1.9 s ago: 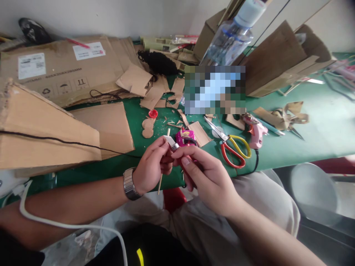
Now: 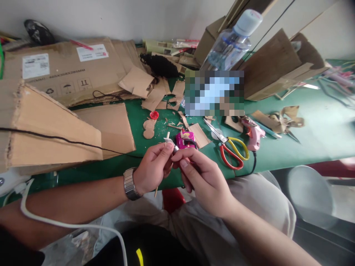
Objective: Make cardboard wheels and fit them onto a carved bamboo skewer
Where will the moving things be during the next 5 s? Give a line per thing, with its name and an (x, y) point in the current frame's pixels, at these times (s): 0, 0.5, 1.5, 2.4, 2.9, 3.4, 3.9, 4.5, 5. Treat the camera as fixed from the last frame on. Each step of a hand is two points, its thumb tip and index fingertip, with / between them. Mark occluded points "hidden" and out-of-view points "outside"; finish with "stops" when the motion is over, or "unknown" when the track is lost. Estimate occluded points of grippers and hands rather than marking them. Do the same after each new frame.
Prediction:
red-handled craft knife: (184, 160) (184, 159) (183, 162) (183, 161) (184, 160) (191, 160) (194, 153) (183, 158) (181, 162)
left hand: (178, 141)/(169, 159) (174, 139)/(170, 160) (174, 143)/(169, 161) (177, 140)/(168, 160) (168, 135)/(166, 151) (172, 138)/(170, 148) (172, 136)/(169, 150) (174, 137)/(167, 151) (170, 140)/(168, 154)
right hand: (181, 158)/(171, 160) (181, 156)/(172, 159) (181, 159)/(170, 161) (180, 158)/(171, 159) (180, 157)/(170, 152) (183, 161)/(182, 148) (188, 156)/(194, 140) (186, 160)/(170, 150) (178, 167)/(169, 157)

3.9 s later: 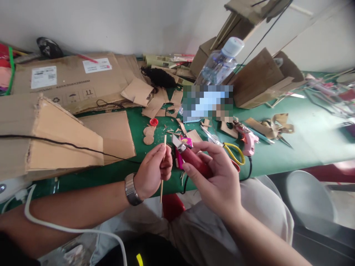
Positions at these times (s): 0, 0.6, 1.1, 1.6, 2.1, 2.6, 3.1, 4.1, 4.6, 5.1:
red-handled craft knife: (191, 158) (181, 163) (180, 166) (179, 171) (181, 168) (181, 169) (182, 167) stops
left hand: (171, 142)/(168, 155) (172, 143)/(166, 157) (169, 146)/(167, 159) (174, 151)/(170, 164) (175, 151)/(171, 167) (174, 152)/(171, 168) (177, 149)/(167, 166) (169, 145)/(167, 154) (171, 146)/(168, 161) (174, 147)/(167, 162)
right hand: (186, 160)/(191, 146) (184, 164)/(169, 155) (177, 171)/(168, 161) (177, 164)/(175, 159) (177, 168)/(180, 161) (179, 168)/(183, 165) (178, 165)/(182, 164) stops

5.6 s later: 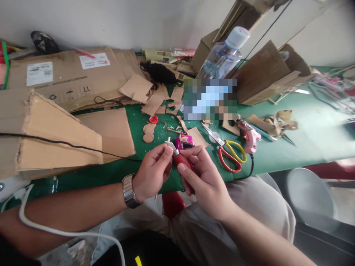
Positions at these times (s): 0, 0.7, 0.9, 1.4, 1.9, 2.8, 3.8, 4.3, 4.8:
red-handled craft knife: (181, 163) (182, 163) (181, 164) (181, 165) (182, 164) (181, 166) (182, 171) (182, 174) (182, 174)
left hand: (174, 144)/(167, 162) (172, 144)/(167, 161) (170, 144)/(166, 161) (175, 146)/(166, 164) (176, 151)/(169, 173) (174, 145)/(168, 164) (169, 147)/(173, 166) (174, 147)/(169, 167) (174, 146)/(167, 168)
right hand: (179, 161)/(183, 160) (180, 159)/(183, 157) (178, 161)/(180, 158) (179, 162)/(182, 160) (180, 159)/(183, 157) (178, 159)/(180, 156) (179, 160)/(175, 156) stops

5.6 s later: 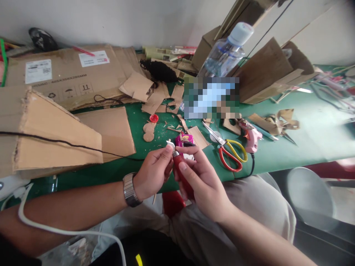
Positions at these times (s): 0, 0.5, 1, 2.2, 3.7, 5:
bamboo skewer: (161, 171) (161, 171) (162, 173) (161, 182) (172, 197) (170, 184)
red-handled craft knife: (182, 171) (181, 169) (183, 166) (205, 153) (190, 175) (194, 159)
left hand: (175, 143)/(168, 166) (173, 141)/(166, 166) (173, 142)/(167, 164) (175, 148)/(173, 143) (180, 182)/(180, 186) (178, 193)/(180, 205)
right hand: (180, 159)/(176, 154) (178, 159)/(175, 153) (181, 155)/(179, 149) (194, 153)/(193, 139) (190, 175)/(177, 161) (188, 163)/(188, 142)

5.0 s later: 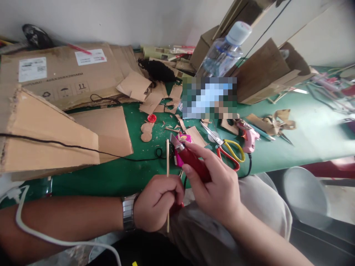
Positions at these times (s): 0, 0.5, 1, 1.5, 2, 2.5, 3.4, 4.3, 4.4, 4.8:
bamboo skewer: (168, 185) (176, 184) (163, 172) (161, 176) (163, 172) stops
red-handled craft knife: (191, 160) (194, 166) (191, 162) (183, 166) (181, 178) (181, 178) (180, 178) (180, 182) stops
left hand: (176, 194)/(177, 206) (185, 206)/(185, 215) (173, 153)/(172, 154) (168, 149)/(167, 167) (170, 154)/(171, 171) (170, 155)/(170, 173) (170, 155)/(166, 176) (170, 156)/(166, 176) (170, 155)/(166, 176) (172, 156)/(170, 175)
right hand: (186, 163)/(185, 143) (175, 168)/(175, 155) (194, 157)/(179, 146) (180, 165)/(170, 154) (176, 171)/(177, 165) (176, 172)/(176, 164) (177, 175)/(177, 168) stops

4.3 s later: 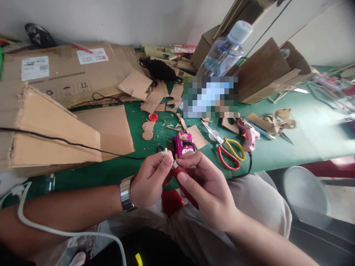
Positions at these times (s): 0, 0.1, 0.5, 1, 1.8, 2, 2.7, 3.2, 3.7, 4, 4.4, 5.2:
bamboo skewer: (164, 170) (164, 170) (164, 170) (164, 170) (161, 175) (161, 177) (165, 174) (165, 175) (166, 174) (165, 173) stops

